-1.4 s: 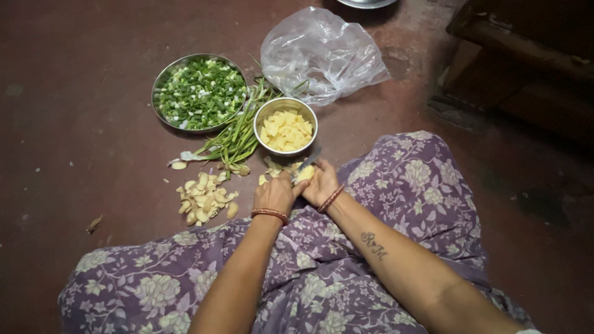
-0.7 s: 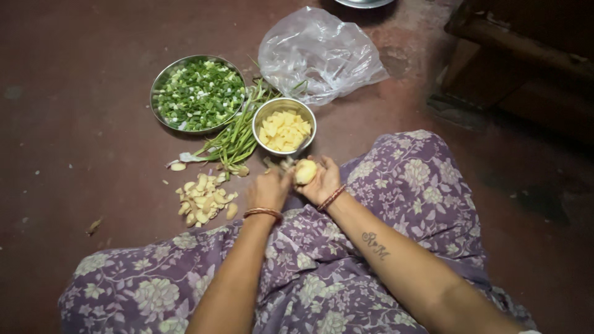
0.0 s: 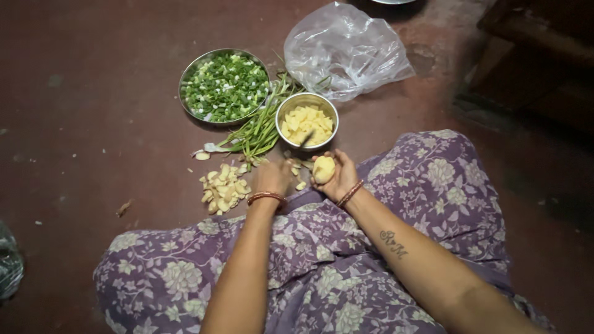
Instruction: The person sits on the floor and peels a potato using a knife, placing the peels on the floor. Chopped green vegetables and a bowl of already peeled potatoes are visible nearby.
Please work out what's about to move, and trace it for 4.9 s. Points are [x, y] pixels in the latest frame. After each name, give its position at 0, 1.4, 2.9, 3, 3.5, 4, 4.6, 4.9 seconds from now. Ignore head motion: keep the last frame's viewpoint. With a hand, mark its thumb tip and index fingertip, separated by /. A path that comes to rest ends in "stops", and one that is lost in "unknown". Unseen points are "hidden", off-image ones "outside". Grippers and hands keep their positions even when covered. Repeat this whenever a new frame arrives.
small kitchen knife: [302, 146] [313, 171] [322, 136] [322, 133] [323, 131] [326, 130] [331, 137] [313, 137]
peeled potato: [323, 169] [340, 161] [334, 159] [332, 159] [322, 154] [318, 150] [318, 145] [324, 150]
left hand: [292, 161]/[283, 166] [306, 180]/[301, 182] [309, 156]/[305, 149] [322, 159]/[308, 155] [338, 168]/[305, 158] [333, 163]/[317, 156] [325, 157]/[316, 176] [335, 167]/[304, 162]
right hand: [337, 151]/[328, 155] [351, 143]/[349, 137] [342, 138]/[325, 145] [342, 136]/[324, 145] [334, 135]/[313, 139] [335, 131]/[314, 137] [327, 137]/[315, 130] [329, 132]/[316, 140]

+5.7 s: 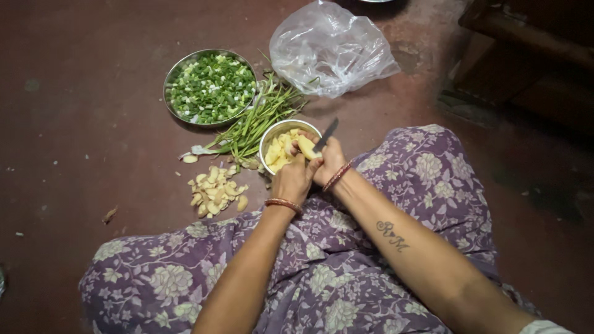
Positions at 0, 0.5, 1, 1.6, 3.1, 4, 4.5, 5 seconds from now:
small kitchen knife: [324, 138] [300, 132] [311, 150] [298, 137] [316, 137] [319, 140] stops
left hand: [319, 159]/[305, 163] [298, 149]/[292, 160] [304, 158]/[290, 183] [307, 153]/[292, 166] [313, 155]/[296, 165] stops
right hand: [317, 134]/[299, 133] [309, 142]/[305, 131] [312, 154]/[310, 143] [310, 156]/[305, 147] [312, 152]/[304, 148] [310, 157]/[302, 154] [313, 157]/[306, 157] [313, 160]/[308, 159]

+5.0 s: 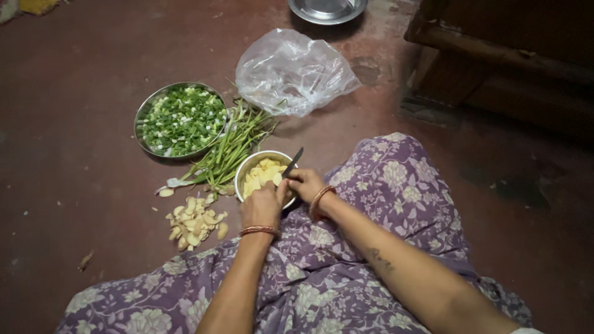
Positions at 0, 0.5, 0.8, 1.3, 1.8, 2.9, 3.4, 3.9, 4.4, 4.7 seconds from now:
small kitchen knife: [291, 165] [244, 163] [238, 164] [260, 158] [271, 162] [287, 164] [283, 164] [274, 165] [255, 168] [246, 165]
peeled potato: [279, 178] [265, 164] [259, 172] [279, 175] [280, 179] [282, 180] [280, 179] [275, 180] hidden hidden
left hand: [286, 182]/[271, 193] [250, 180]/[238, 190] [243, 181]/[232, 187] [258, 174]/[256, 186] [281, 180]/[266, 194] [281, 177]/[272, 191] [284, 181]/[267, 193] [267, 178]/[262, 192] [239, 179]/[240, 196] [236, 177]/[238, 190]
right hand: [288, 182]/[283, 181] [268, 175]/[264, 167] [261, 199]/[253, 193] [284, 175]/[282, 172] [288, 177]/[281, 177] [287, 180]/[280, 180] [288, 180]/[279, 178] [277, 182]/[271, 179] [263, 175]/[265, 167] [260, 187]/[250, 168]

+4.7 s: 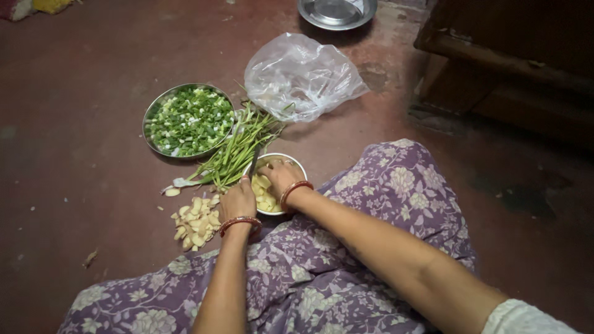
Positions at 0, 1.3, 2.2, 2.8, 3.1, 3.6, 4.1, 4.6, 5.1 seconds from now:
small kitchen knife: [253, 165] [267, 175] [290, 161] [299, 165] [284, 162] [269, 162] [271, 162] [280, 160] [284, 162]
peeled potato: hidden [286, 173] [288, 182] [289, 178] [286, 176] [286, 183] [277, 181] stops
left hand: [244, 177]/[245, 190] [261, 201]/[259, 197] [299, 195]/[278, 195] [295, 190]/[292, 200] [283, 181]/[286, 192] [276, 178]/[268, 190] stops
right hand: [267, 188]/[258, 169] [285, 179]/[291, 170] [291, 178]/[282, 174] [312, 158]/[278, 166] [293, 168]/[285, 166] [284, 180]/[278, 175] [284, 180]/[274, 175] [287, 178]/[278, 175] [286, 180]/[278, 179]

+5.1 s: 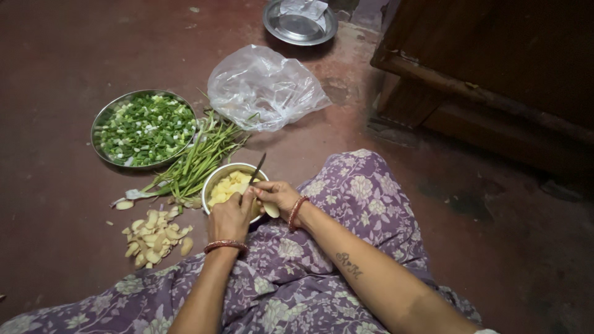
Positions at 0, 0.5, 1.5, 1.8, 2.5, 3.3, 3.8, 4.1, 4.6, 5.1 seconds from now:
peeled potato: [247, 189] [249, 191] [250, 192] [252, 192] [260, 191] [254, 188] [252, 190] [249, 190] stops
left hand: [251, 189]/[242, 202] [254, 191]/[238, 204] [259, 194]/[237, 206] [255, 195]/[238, 204] [262, 195]/[243, 208] [253, 190]/[236, 205] [256, 193]/[236, 205] [251, 191]/[236, 204] [254, 193]/[233, 207] [257, 194]/[232, 208]
right hand: [257, 191]/[249, 189] [258, 192]/[249, 187] [259, 192]/[251, 189] [257, 193]/[249, 196] [269, 184]/[255, 174] [260, 191]/[252, 183] stops

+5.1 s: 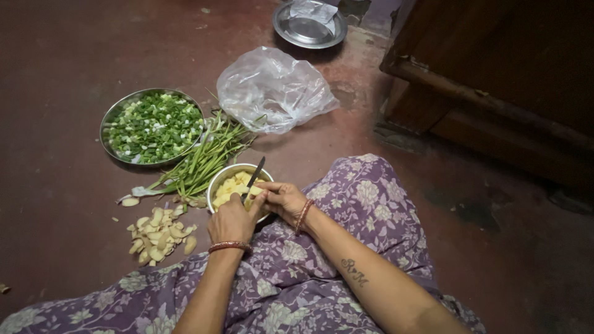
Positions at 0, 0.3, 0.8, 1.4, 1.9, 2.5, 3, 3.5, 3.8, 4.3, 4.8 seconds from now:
small kitchen knife: [253, 177] [255, 175] [256, 179] [256, 178] [257, 178] [256, 179] [258, 178] [264, 179] [259, 178] [265, 181] [235, 179]
left hand: [264, 194]/[239, 207] [264, 193]/[240, 206] [263, 194]/[241, 207] [263, 194]/[241, 208] [262, 194]/[240, 209] [262, 194]/[241, 209] [263, 195]/[244, 207] [261, 194]/[245, 208] [265, 195]/[243, 208] [258, 194]/[246, 207] [242, 192]/[227, 198]
right hand: [264, 192]/[255, 185] [265, 193]/[256, 187] [265, 194]/[255, 190] [264, 194]/[254, 190] [264, 194]/[255, 189] [264, 194]/[255, 191] [264, 194]/[255, 190] [264, 193]/[257, 193] [264, 193]/[256, 189] [263, 194]/[257, 194] [277, 185]/[270, 181]

